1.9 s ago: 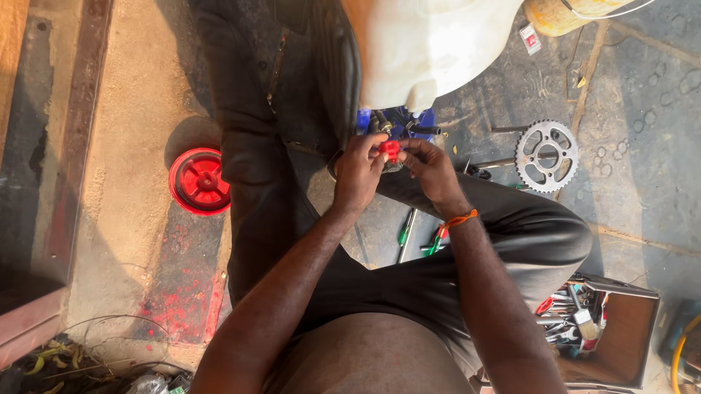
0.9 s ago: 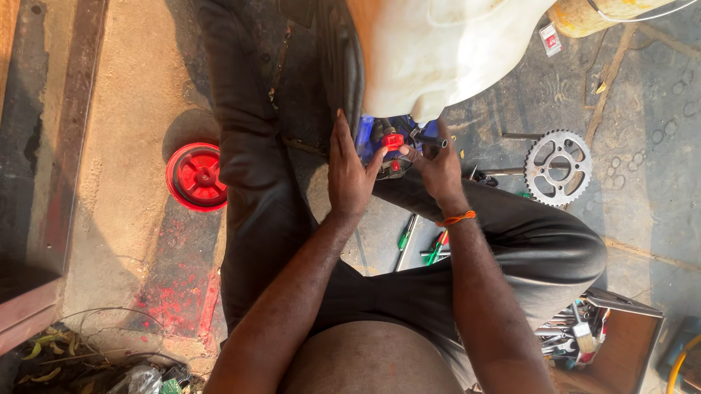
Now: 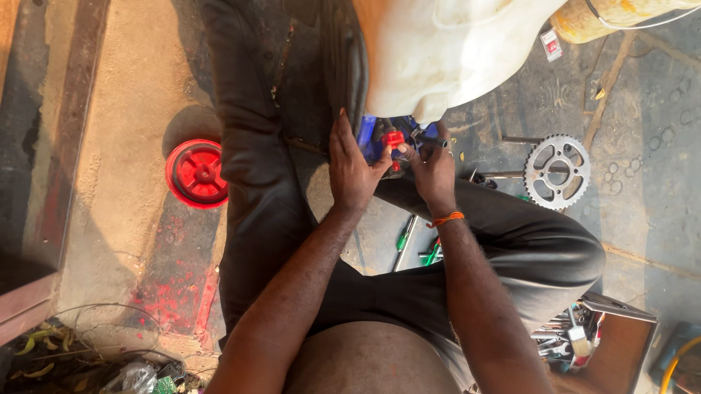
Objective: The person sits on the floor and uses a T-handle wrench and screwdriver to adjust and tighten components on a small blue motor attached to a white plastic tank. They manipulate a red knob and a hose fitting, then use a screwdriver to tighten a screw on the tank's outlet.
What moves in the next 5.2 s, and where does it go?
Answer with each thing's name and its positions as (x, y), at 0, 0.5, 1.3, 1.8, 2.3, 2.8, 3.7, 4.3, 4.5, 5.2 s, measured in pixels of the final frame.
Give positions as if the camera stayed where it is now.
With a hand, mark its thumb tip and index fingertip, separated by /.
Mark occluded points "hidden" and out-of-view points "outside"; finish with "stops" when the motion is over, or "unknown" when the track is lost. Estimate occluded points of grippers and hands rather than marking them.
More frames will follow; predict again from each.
white sprayer tank with blue base: (429, 63) (461, 93) (464, 132) (480, 142) (474, 147) (437, 121) (423, 116) (477, 124) stops
left hand: (389, 146)/(340, 112) (407, 196)/(353, 156) (425, 201)/(426, 201) (440, 207)/(443, 207) (393, 237)/(394, 230) (335, 225)/(338, 228) (330, 210)/(335, 218) (339, 205)/(348, 211) (324, 226)/(338, 228) (249, 197)/(268, 196)
right hand: (396, 147)/(440, 119) (437, 190)/(446, 177) (440, 254)/(435, 243) (451, 260)/(447, 256) (426, 242)/(429, 234) (393, 212)/(400, 210) (392, 197)/(397, 193) (591, 359)/(596, 338) (479, 316)/(479, 303) (423, 285)/(429, 281)

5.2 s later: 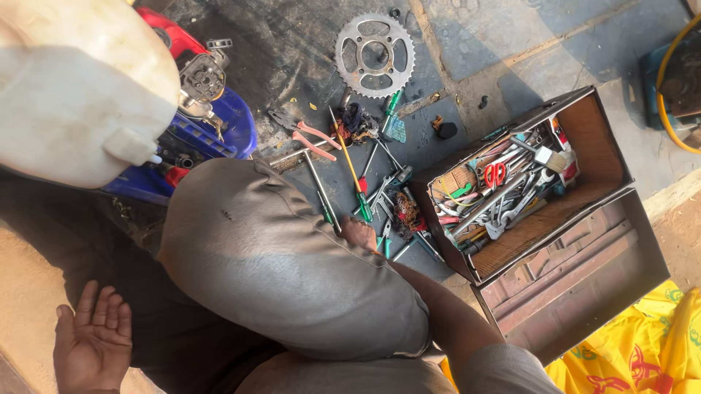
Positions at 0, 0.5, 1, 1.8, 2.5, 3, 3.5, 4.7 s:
metal T-handle wrench: (319, 186) hidden hidden (331, 188) (286, 206) (270, 220) (293, 203) (299, 199)
left hand: (58, 309)/(96, 288) (111, 281)/(138, 258) (171, 249)/(197, 238) (234, 188)/(266, 184) (215, 160)/(238, 156) (206, 169)/(231, 161) (290, 184)/(310, 186) (265, 174)/(286, 181)
right hand: (331, 228)/(339, 219) (395, 235)/(388, 227) (501, 200)/(487, 201) (426, 210)/(327, 225) (340, 256)/(330, 225) (312, 272)/(290, 249) (348, 203)/(322, 228) (406, 230)/(397, 182)

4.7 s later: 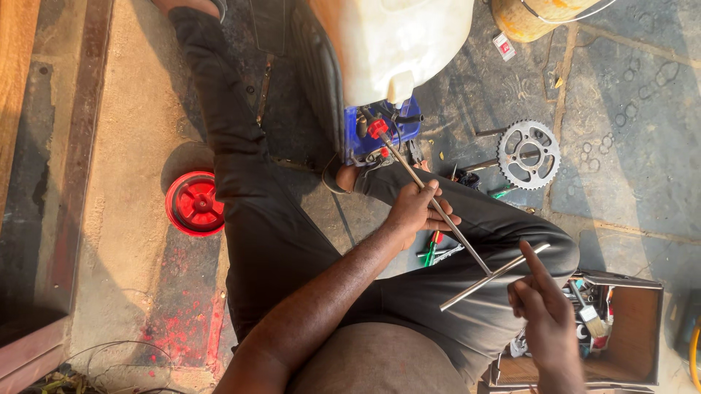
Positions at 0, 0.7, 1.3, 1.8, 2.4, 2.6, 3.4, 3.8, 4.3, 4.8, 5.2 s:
left hand: (431, 180)/(437, 195) (419, 169)/(427, 183) (420, 162)/(427, 178) (416, 159)/(425, 174) (409, 163)/(419, 176) (410, 162)/(422, 176) (402, 160)/(418, 174) (401, 160)/(417, 173) (401, 159)/(417, 170) (396, 159)/(413, 169) (396, 158)/(411, 169)
right hand: (522, 286)/(528, 249) (497, 331)/(476, 282) (485, 290)/(483, 272) (461, 328)/(448, 300) (452, 286)/(485, 258) (480, 275)/(477, 270) (489, 268)/(486, 257) (476, 288)/(496, 267) (491, 285)/(518, 266) (500, 280)/(511, 274) (497, 266)/(482, 264)

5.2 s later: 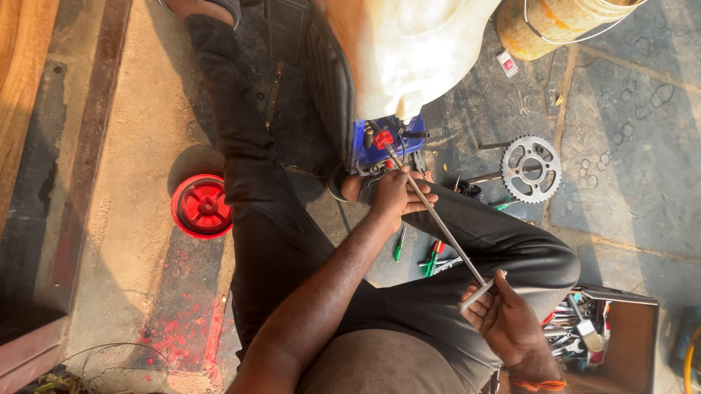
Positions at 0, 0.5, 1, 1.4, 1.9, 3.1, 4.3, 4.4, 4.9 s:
metal T-handle wrench: (440, 223) (437, 223) (438, 222) (438, 223) (442, 222) (437, 228) (434, 230) (450, 238) hidden
left hand: (403, 168)/(417, 179) (400, 169)/(416, 178) (398, 170)/(415, 177) (401, 169)/(416, 177) (398, 167)/(414, 172) (397, 165)/(409, 170) (377, 147)/(370, 157) (368, 143)/(349, 146) (351, 139)/(320, 117)
right hand: (499, 277)/(484, 274) (501, 271)/(472, 286) (495, 274)/(467, 288) (484, 292)/(500, 283) (489, 300)/(508, 280) (462, 306)/(461, 264) (446, 271)/(460, 268) (474, 285)/(486, 280) (545, 324)/(554, 322)

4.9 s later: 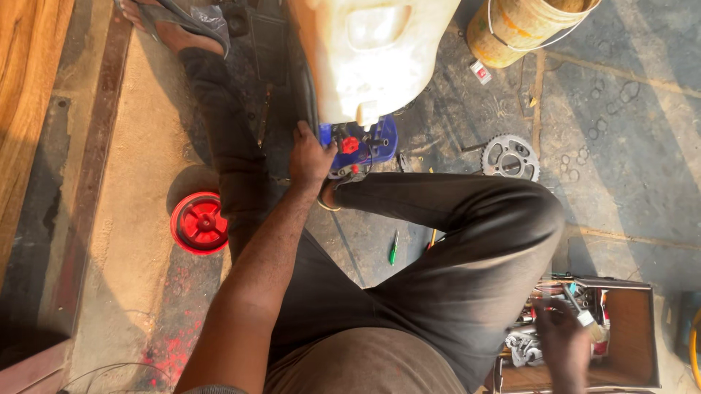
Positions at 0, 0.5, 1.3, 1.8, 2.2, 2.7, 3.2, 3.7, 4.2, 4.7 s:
white sprayer tank with blue base: (370, 66) (360, 59) (366, 54) (368, 60) (367, 65) (368, 64) (372, 59) (372, 48) (372, 62) (371, 69)
short black hose fitting: (378, 142) (378, 142) (378, 142) (383, 133) (370, 129) (351, 130) (350, 129) (345, 121) stops
left hand: (335, 143)/(305, 126) (333, 146)/(299, 129) (336, 155)/(295, 128) (340, 165)/(305, 145) (339, 162)/(304, 146) (336, 164)/(301, 147) stops
right hand: (535, 307)/(544, 305) (474, 293)/(478, 280) (533, 197)/(535, 193) (381, 144)/(374, 134) (370, 143)/(374, 154) (360, 142)/(366, 152) (363, 138)/(364, 142) (361, 131)/(365, 142) (357, 140)/(374, 148) (356, 138)/(375, 148)

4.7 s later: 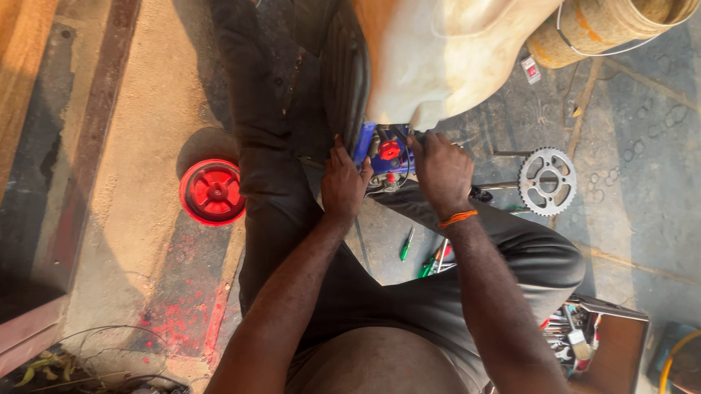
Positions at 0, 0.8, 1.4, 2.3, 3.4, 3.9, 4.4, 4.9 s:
white sprayer tank with blue base: (436, 63) (444, 57) (444, 53) (435, 89) stops
short black hose fitting: (416, 136) (420, 149) (414, 148) (405, 173) (410, 168) stops
left hand: (367, 161)/(334, 138) (372, 167)/(337, 143) (372, 163)/(340, 143) (405, 155)/(408, 165) (411, 159)/(416, 167) stops
right hand: (405, 141)/(423, 154) (409, 151)/(420, 161) (404, 160)/(414, 160) (416, 183)/(419, 171) (455, 288)/(448, 284) (562, 285)/(550, 268) (481, 221)/(457, 223) (432, 197)/(416, 206)

